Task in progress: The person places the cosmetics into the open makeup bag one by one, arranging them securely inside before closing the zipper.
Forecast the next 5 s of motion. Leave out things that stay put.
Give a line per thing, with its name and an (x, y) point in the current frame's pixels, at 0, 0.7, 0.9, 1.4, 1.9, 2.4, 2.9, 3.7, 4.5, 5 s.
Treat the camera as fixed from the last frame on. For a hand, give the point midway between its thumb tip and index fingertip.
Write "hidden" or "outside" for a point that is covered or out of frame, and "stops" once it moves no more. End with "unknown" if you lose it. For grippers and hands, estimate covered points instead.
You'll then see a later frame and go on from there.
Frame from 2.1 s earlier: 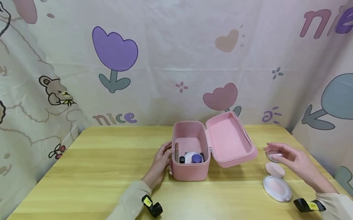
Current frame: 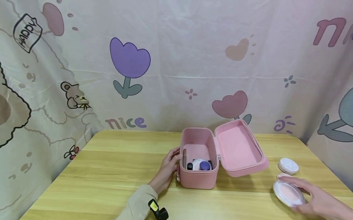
clear round compact with pink powder: (289, 194) (288, 188) (287, 185) (289, 178) (294, 171) (292, 163) (279, 155) (267, 151) (253, 142) (241, 139)
right hand: (284, 195) (285, 188) (284, 185) (287, 177) (291, 170) (290, 163) (278, 155) (265, 153) (250, 140) (237, 137)

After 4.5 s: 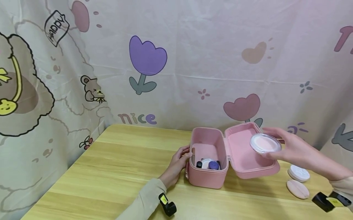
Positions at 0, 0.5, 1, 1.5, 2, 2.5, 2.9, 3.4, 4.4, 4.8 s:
clear round compact with pink powder: (265, 144) (253, 140) (244, 131) (237, 130) (232, 126) (216, 131) (212, 133) (210, 136) (209, 151) (206, 150)
right hand: (262, 142) (249, 138) (239, 130) (233, 130) (227, 126) (213, 130) (209, 133) (207, 135) (203, 142) (204, 139)

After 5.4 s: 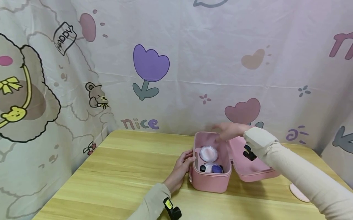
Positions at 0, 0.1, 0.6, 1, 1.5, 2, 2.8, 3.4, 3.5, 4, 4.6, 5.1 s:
pink powder puff: (298, 193) (298, 193) (298, 193) (298, 193) (298, 193) (298, 193) (298, 193) (298, 193) (298, 193) (303, 189) stops
right hand: (211, 135) (212, 133) (223, 123) (249, 120) (287, 121) (310, 143) (313, 179) (306, 188) (306, 191) (300, 192) (300, 190) (300, 188)

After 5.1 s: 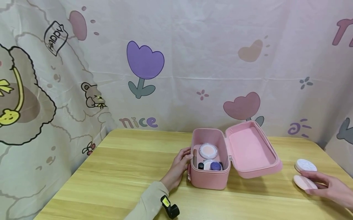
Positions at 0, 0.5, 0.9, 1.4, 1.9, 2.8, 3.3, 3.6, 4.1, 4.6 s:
pink powder puff: (305, 184) (306, 183) (310, 179) (299, 176) (302, 180) (294, 171) (280, 165) (271, 162) (261, 152) (252, 142)
right hand: (301, 183) (302, 182) (309, 178) (297, 176) (300, 179) (292, 172) (279, 168) (269, 163) (258, 155) (247, 144)

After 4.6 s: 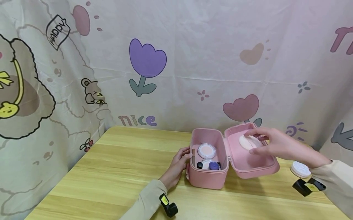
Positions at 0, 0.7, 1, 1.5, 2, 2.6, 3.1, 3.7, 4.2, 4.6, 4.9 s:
pink powder puff: (251, 143) (234, 136) (230, 133) (223, 129) (217, 130) (211, 132) (209, 134) (211, 151) stops
right hand: (246, 145) (229, 138) (225, 136) (219, 131) (214, 131) (208, 135) (206, 137) (208, 137) (218, 121) (244, 114) (263, 116)

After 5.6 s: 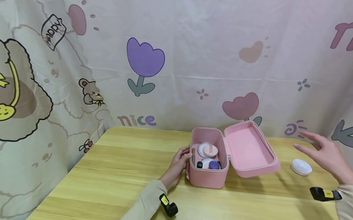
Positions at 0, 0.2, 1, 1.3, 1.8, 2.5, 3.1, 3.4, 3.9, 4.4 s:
white round compact: (301, 167) (301, 167) (301, 167) (302, 167) (301, 168) (300, 167) (298, 167) (297, 166) (292, 171) (291, 181)
right hand: (299, 139) (302, 142) (304, 162) stops

